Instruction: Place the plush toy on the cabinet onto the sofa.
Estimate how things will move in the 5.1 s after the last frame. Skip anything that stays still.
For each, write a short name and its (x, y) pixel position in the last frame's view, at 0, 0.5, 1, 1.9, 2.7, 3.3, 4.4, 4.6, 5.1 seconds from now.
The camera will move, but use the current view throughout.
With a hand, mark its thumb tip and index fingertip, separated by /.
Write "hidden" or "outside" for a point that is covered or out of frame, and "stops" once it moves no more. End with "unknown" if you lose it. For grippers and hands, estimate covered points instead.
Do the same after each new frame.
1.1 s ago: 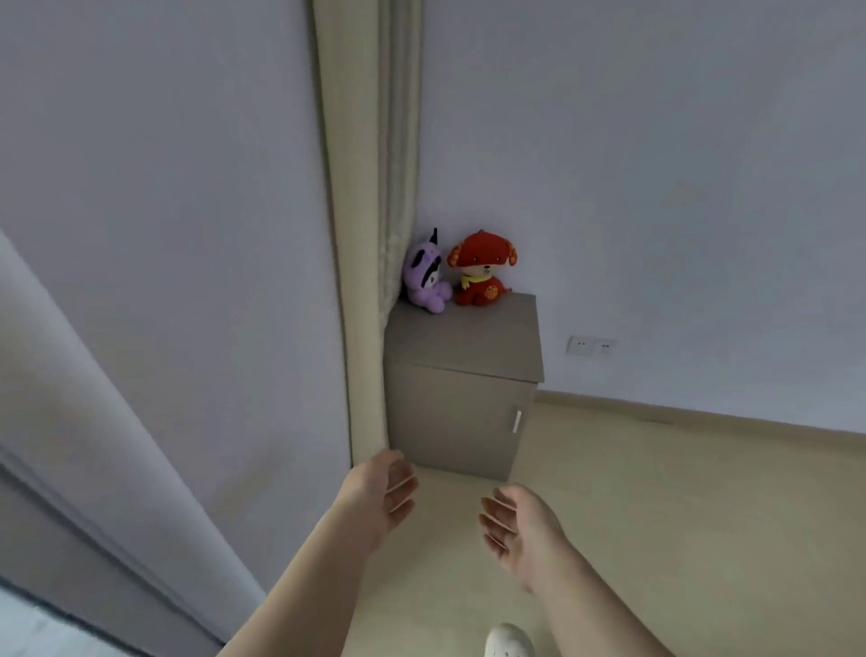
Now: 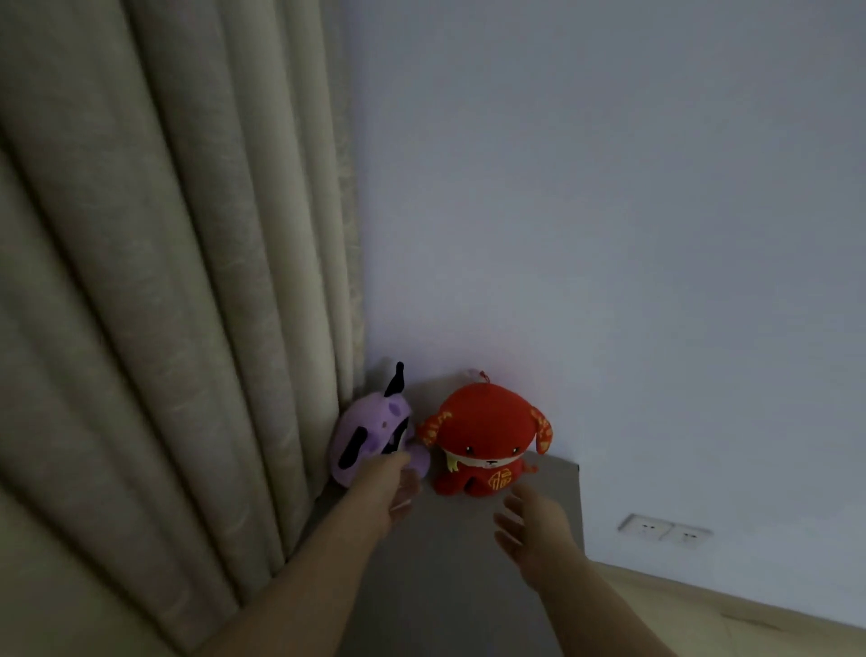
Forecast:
purple plush toy: (375, 436) (375, 436) (386, 447) (381, 463) (379, 568) outside hidden hidden hidden
red plush dog: (483, 439) (483, 431) (540, 435) (519, 434) (536, 504) outside hidden hidden hidden
left hand: (406, 462)/(416, 473) (435, 443)/(443, 446) (394, 415)/(403, 422) (376, 445)/(377, 459) (372, 521)/(386, 539) outside unknown
right hand: (507, 482)/(509, 485) (522, 412)/(524, 427) (514, 393)/(517, 398) (492, 393)/(501, 402) (519, 413)/(545, 430) outside unknown

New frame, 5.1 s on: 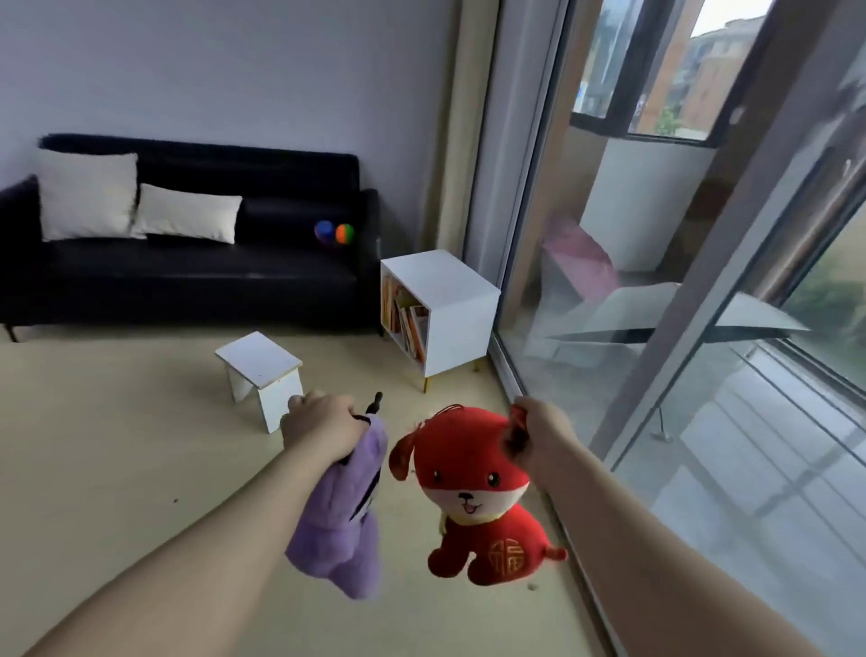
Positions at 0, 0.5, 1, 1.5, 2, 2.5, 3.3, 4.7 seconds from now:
purple plush toy: (341, 504) (295, 329) (315, 241) (299, 208) (256, 190) (227, 176) (246, 188) (257, 207)
red plush dog: (476, 494) (374, 306) (367, 234) (343, 197) (285, 177) (256, 173) (279, 189) (284, 199)
left hand: (359, 406)/(352, 417) (289, 284)/(287, 291) (301, 220)/(297, 226) (291, 187)/(288, 190) (250, 168)/(247, 170) (223, 163)/(223, 166) (242, 182)/(243, 184) (249, 203)/(251, 201)
right hand: (511, 407)/(519, 412) (390, 276)/(388, 273) (372, 220)/(371, 220) (337, 177)/(338, 174) (287, 164)/(287, 163) (259, 167)/(258, 163) (287, 182)/(286, 184) (296, 199)/(293, 194)

